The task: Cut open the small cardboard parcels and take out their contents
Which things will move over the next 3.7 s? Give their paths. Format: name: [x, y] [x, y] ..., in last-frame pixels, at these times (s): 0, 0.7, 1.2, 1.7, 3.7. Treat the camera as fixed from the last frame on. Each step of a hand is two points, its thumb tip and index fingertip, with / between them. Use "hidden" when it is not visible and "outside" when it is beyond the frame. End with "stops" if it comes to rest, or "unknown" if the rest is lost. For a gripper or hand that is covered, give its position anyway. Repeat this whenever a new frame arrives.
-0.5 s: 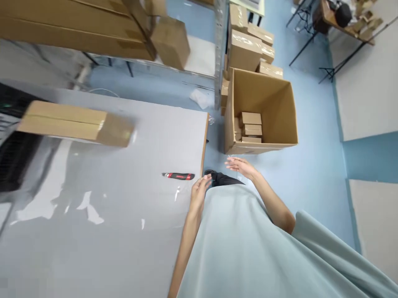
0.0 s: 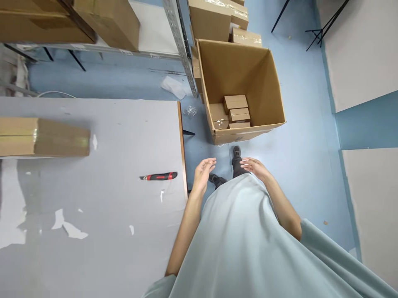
large open cardboard carton: [239, 91] [243, 73] [234, 81] [232, 81] [244, 79]
long taped parcel with two labels: [239, 126] [239, 126] [239, 126] [239, 126] [243, 99]
left hand: [213, 159]/[214, 161] [243, 119]/[243, 119] [238, 127]/[239, 129] [239, 127]/[240, 131] [243, 100]/[229, 94]
right hand: [244, 159]/[242, 159] [261, 118]/[258, 118] [259, 123]/[258, 127] [259, 124]/[258, 129] [256, 93]/[257, 99]

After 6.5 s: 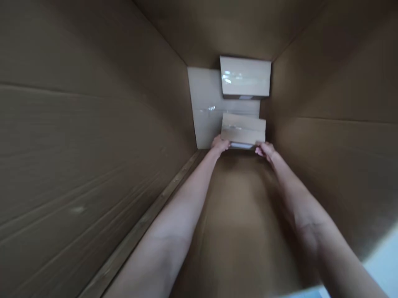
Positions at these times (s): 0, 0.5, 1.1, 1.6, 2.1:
left hand: [230, 142]/[230, 139] outside/[127, 248] unknown
right hand: [256, 143]/[258, 143] outside unknown

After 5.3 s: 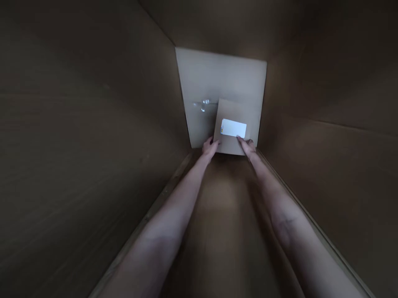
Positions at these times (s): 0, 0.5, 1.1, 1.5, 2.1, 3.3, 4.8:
wide taped parcel with white label: [233, 127] [275, 198] hidden hidden outside hidden hidden
left hand: [219, 141]/[216, 136] [247, 170]/[229, 153] unknown
right hand: [239, 136]/[247, 140] [381, 240]/[305, 181] unknown

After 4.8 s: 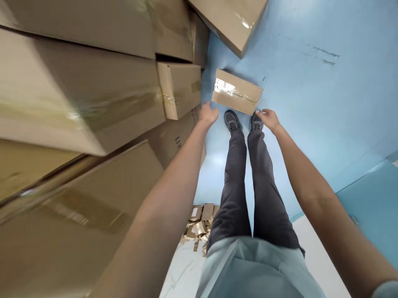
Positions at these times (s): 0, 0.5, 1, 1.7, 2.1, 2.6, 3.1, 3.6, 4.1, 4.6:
small parcel with shiny tape: [237, 92] [241, 107] [254, 193] outside outside outside outside outside outside outside
left hand: [216, 111]/[212, 104] [228, 106]/[222, 104] [231, 208]/[230, 200] outside outside outside outside outside outside outside
right hand: [253, 112]/[260, 111] [257, 108]/[255, 109] [298, 209]/[283, 177] unknown

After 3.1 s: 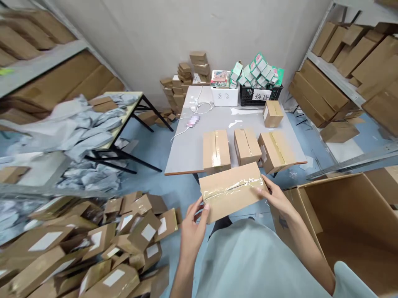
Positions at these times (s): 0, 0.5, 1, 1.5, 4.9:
small parcel with shiny tape: [233, 191] [214, 146] [249, 97] [257, 105] [256, 104]
left hand: [207, 203]/[206, 197] [196, 147]/[198, 147] [235, 93]/[234, 90] [254, 100]/[256, 99] [225, 120]/[222, 119]
right hand: [256, 187]/[256, 172] [233, 153]/[243, 147] [260, 111]/[263, 111] [253, 113]/[254, 120] [228, 119]/[231, 120]

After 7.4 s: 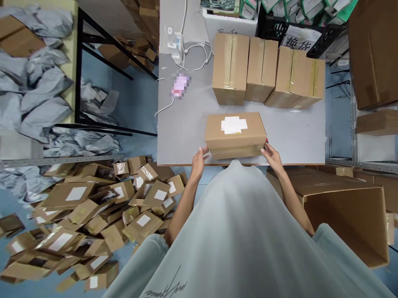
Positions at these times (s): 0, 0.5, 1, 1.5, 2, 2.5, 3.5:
long taped parcel with two labels: [235, 135] [231, 135] [231, 136] [232, 133] [232, 137] [225, 140] [224, 136]
left hand: [199, 146]/[209, 147] [197, 135]/[203, 135] [213, 152]/[211, 148] [206, 144]/[207, 140] [210, 156]/[211, 150] [199, 144]/[201, 136] [207, 152]/[207, 146]
right hand: [261, 149]/[261, 141] [260, 139]/[258, 134] [252, 152]/[250, 147] [258, 141]/[258, 134] [258, 152]/[257, 148] [258, 143]/[260, 135] [248, 150]/[249, 145]

